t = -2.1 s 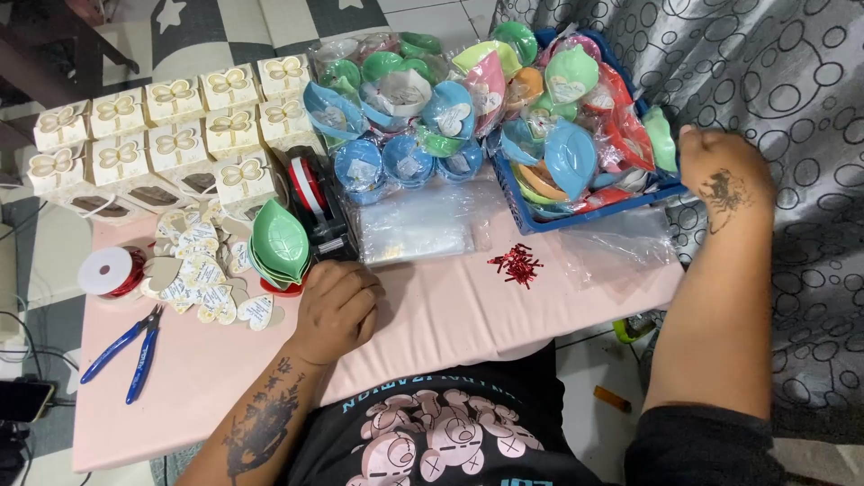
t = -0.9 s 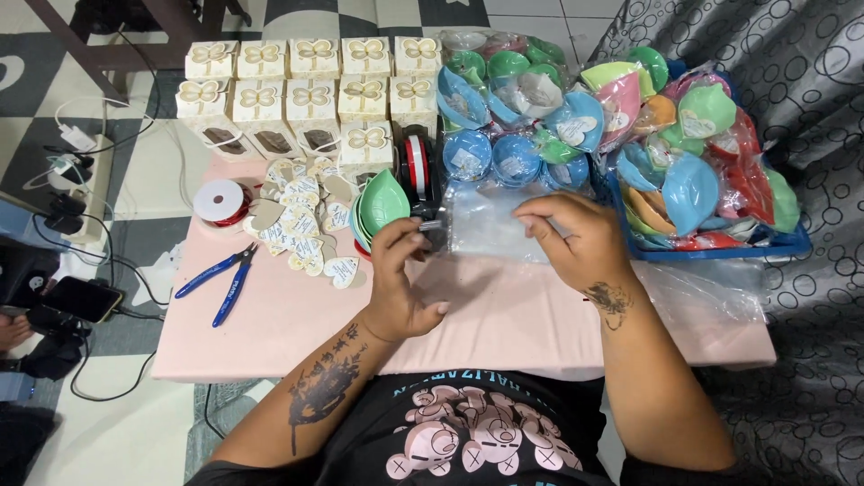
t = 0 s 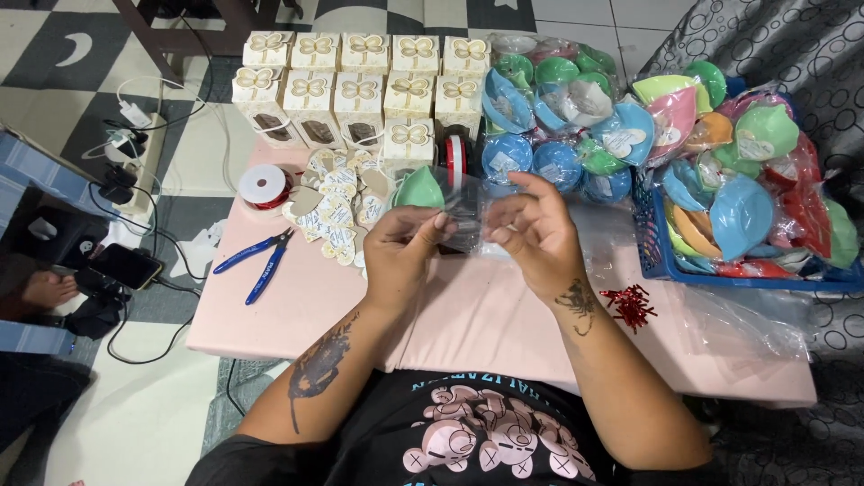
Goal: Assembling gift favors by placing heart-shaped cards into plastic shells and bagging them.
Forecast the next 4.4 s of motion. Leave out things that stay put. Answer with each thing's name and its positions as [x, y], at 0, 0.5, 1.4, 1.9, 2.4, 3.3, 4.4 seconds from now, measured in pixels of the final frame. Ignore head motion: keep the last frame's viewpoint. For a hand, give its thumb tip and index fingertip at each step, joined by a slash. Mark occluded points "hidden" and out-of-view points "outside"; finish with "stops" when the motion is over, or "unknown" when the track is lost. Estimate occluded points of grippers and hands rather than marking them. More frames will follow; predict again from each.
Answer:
green leaf-shaped dish: [420, 190] [420, 190] [426, 196] [516, 205] [485, 227] [483, 231] [462, 231]
clear plastic bag: [462, 220] [397, 209] [378, 198] [383, 204] [385, 206] [423, 235] [438, 239]
left hand: [445, 214]/[439, 211] [407, 203]/[403, 201] [382, 196]/[384, 196] [401, 203]/[403, 207] [405, 207]/[406, 205] [449, 230]/[441, 209] [479, 262]/[466, 236]
right hand: [495, 230]/[513, 176] [482, 214]/[489, 194] [447, 182]/[452, 183] [528, 194]/[518, 183] [515, 216]/[518, 206] [510, 215]/[512, 213] [495, 236]/[499, 199]

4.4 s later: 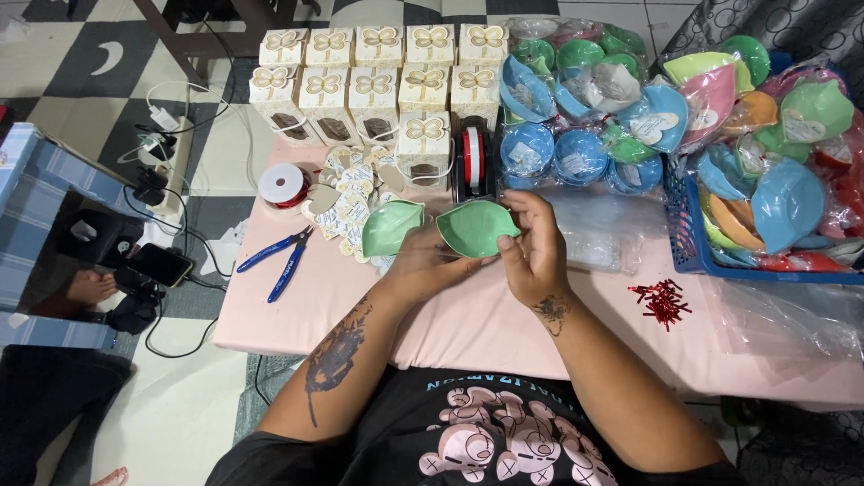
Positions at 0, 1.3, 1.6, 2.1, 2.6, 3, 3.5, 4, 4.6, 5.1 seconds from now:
green leaf-shaped dish: [477, 228] [476, 204] [480, 215] [490, 231] [474, 225] [474, 222] [466, 228] [500, 250] [495, 300] [492, 302]
clear plastic bag: [452, 236] [465, 207] [472, 215] [485, 230] [478, 226] [477, 223] [474, 226] [504, 250] [498, 302] [495, 303]
stack of green leaf-shaped dishes: [391, 228] [391, 228] [391, 228] [391, 228] [391, 228] [391, 228] [391, 228] [391, 228] [373, 218] [397, 230]
left hand: [494, 259]/[481, 233] [461, 220]/[468, 200] [472, 230]/[478, 212] [483, 251]/[485, 203] [476, 239]/[467, 194] [484, 248]/[471, 192] [482, 249]/[468, 193] [457, 281]/[465, 250] [401, 250]/[373, 191] [404, 264]/[396, 202]
right hand: [510, 233]/[515, 194] [529, 208]/[523, 198] [503, 224]/[517, 198] [527, 203]/[526, 196] [534, 206]/[531, 198] [525, 215]/[524, 200] [523, 212]/[515, 210] [565, 225]/[557, 220] [535, 288]/[533, 285] [531, 289]/[527, 287]

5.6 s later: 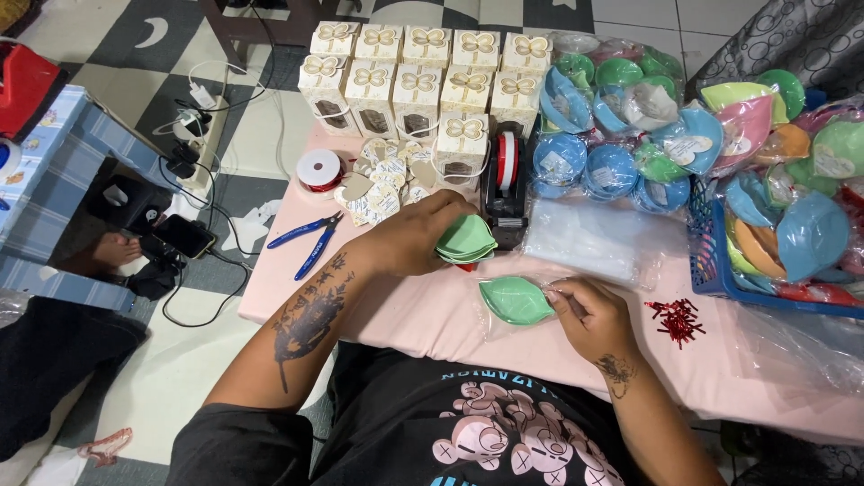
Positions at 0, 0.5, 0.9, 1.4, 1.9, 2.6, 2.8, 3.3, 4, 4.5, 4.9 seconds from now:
stack of green leaf-shaped dishes: [464, 240] [464, 237] [463, 246] [450, 198] stops
white heart-shaped card: hidden hidden hidden hidden hidden [414, 249] [414, 244] [447, 248] [527, 259] [654, 277] [591, 269]
left hand: [450, 265]/[477, 215] [448, 268]/[459, 212] [453, 270]/[471, 218] [444, 227]/[435, 175] [459, 225]/[427, 169] [418, 261]/[415, 239] [416, 252]/[407, 247] [410, 237]/[409, 232] [510, 270]/[519, 263] [527, 297]/[512, 251] [506, 297]/[495, 270]
right hand: [553, 294]/[549, 291] [552, 295]/[550, 291] [551, 295]/[549, 293] [550, 293]/[549, 290] [554, 293]/[554, 289] [605, 291]/[622, 265] [782, 359]/[776, 353] unknown

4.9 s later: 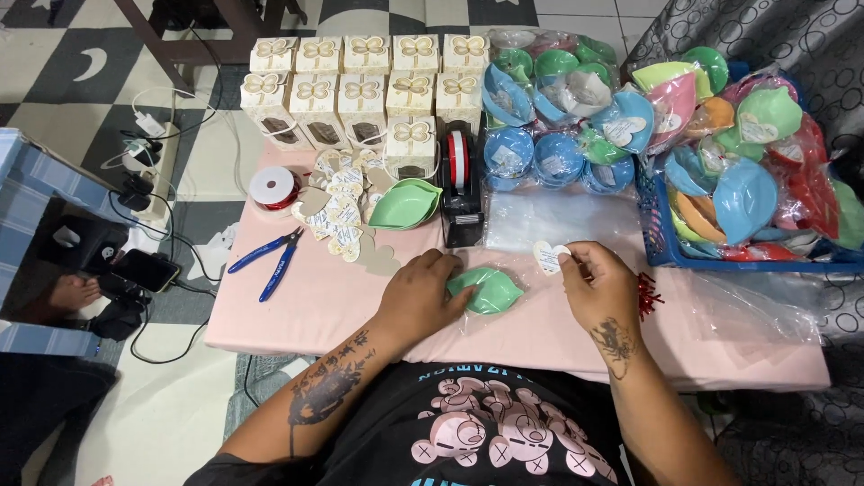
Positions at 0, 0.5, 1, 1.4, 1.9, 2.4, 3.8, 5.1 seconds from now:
green leaf-shaped dish: [486, 289] [481, 290] [476, 285] [474, 282] [474, 287] [467, 281] [489, 283] [480, 295]
clear plastic bag: [491, 289] [487, 289] [484, 283] [481, 279] [479, 283] [473, 280] [492, 279] [485, 288]
white heart-shaped card: [548, 257] [548, 247] [544, 235] [516, 245] [502, 256] [463, 282] [488, 285] [474, 304]
left hand: [471, 293]/[458, 268] [459, 277]/[453, 272] [449, 267]/[443, 266] [450, 267]/[443, 261] [450, 267]/[444, 258] [440, 263]/[436, 253] [498, 249]/[510, 248] [502, 266]/[507, 271]
right hand: [566, 255]/[564, 253] [557, 258]/[562, 253] [558, 244]/[561, 237] [535, 253]/[537, 236] [529, 257]/[524, 244] [500, 264]/[496, 260] [526, 259]/[523, 257] [520, 264]/[519, 263]

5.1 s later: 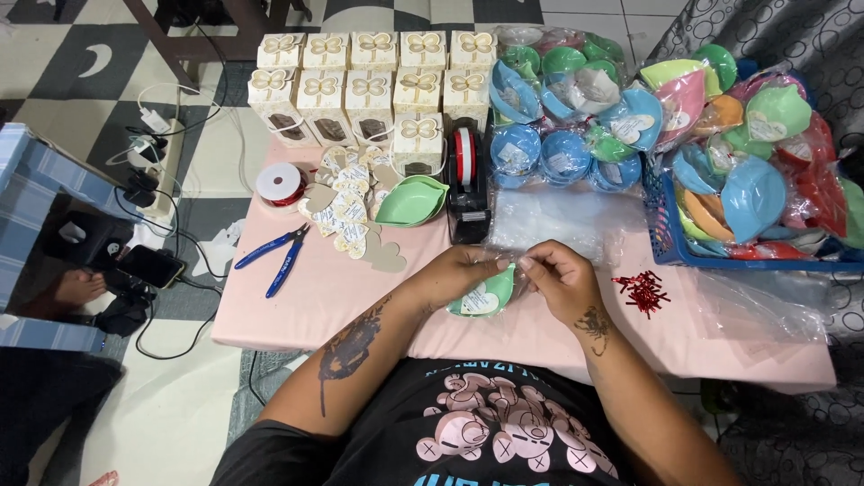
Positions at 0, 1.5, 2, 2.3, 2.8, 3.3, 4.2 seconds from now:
green leaf-shaped dish: [485, 292] [492, 289] [492, 285] [491, 296] [514, 259] [510, 257] [524, 249]
clear plastic bag: [490, 285] [496, 281] [496, 278] [494, 290] [519, 255] [516, 256] [528, 245]
white heart-shaped card: [479, 300] [481, 289] [483, 290] [483, 300] [503, 255] [501, 250] [521, 245]
left hand: [508, 262]/[512, 268] [489, 253]/[518, 249] [495, 271]/[515, 272] [503, 270]/[531, 261] [503, 271]/[513, 240] [502, 257]/[506, 243] [496, 260]/[487, 224]
right hand: [526, 260]/[524, 259] [524, 240]/[515, 242] [530, 237]/[520, 236] [518, 249]/[515, 254] [563, 224]/[562, 228] [556, 230]/[548, 244] [574, 225]/[566, 227]

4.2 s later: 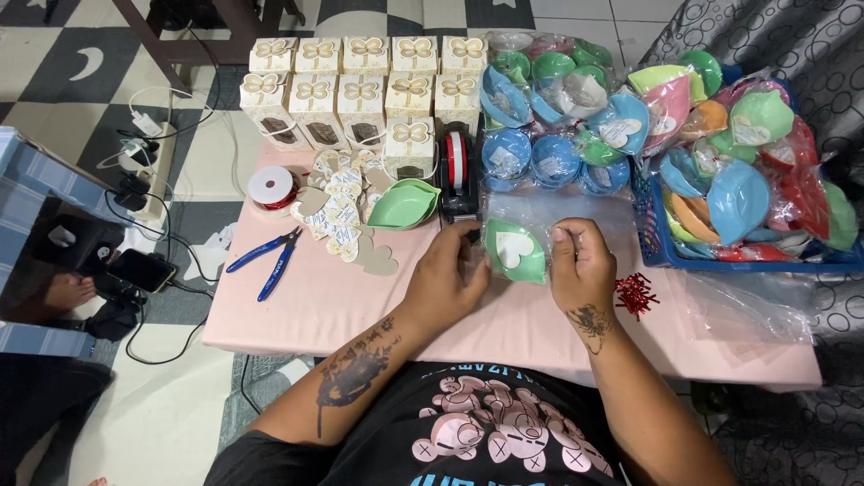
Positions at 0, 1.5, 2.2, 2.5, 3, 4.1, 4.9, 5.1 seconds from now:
green leaf-shaped dish: [516, 251] [488, 276] [494, 280] [489, 282] [487, 275] hidden [496, 277] [496, 276]
clear plastic bag: [520, 247] [513, 272] [504, 277] stops
left hand: [489, 262]/[480, 227] [507, 286]/[493, 252] [512, 290]/[504, 258] [513, 291]/[503, 261] [508, 282]/[499, 266] [504, 274]/[497, 265] [513, 287]/[496, 267] [510, 286]/[492, 268]
right hand: [565, 227]/[557, 230] [507, 289]/[497, 244] [515, 277]/[511, 271] [513, 273]/[504, 270] [516, 269]/[502, 267] [514, 267]/[496, 262] [517, 260]/[502, 260] [523, 260]/[503, 261]

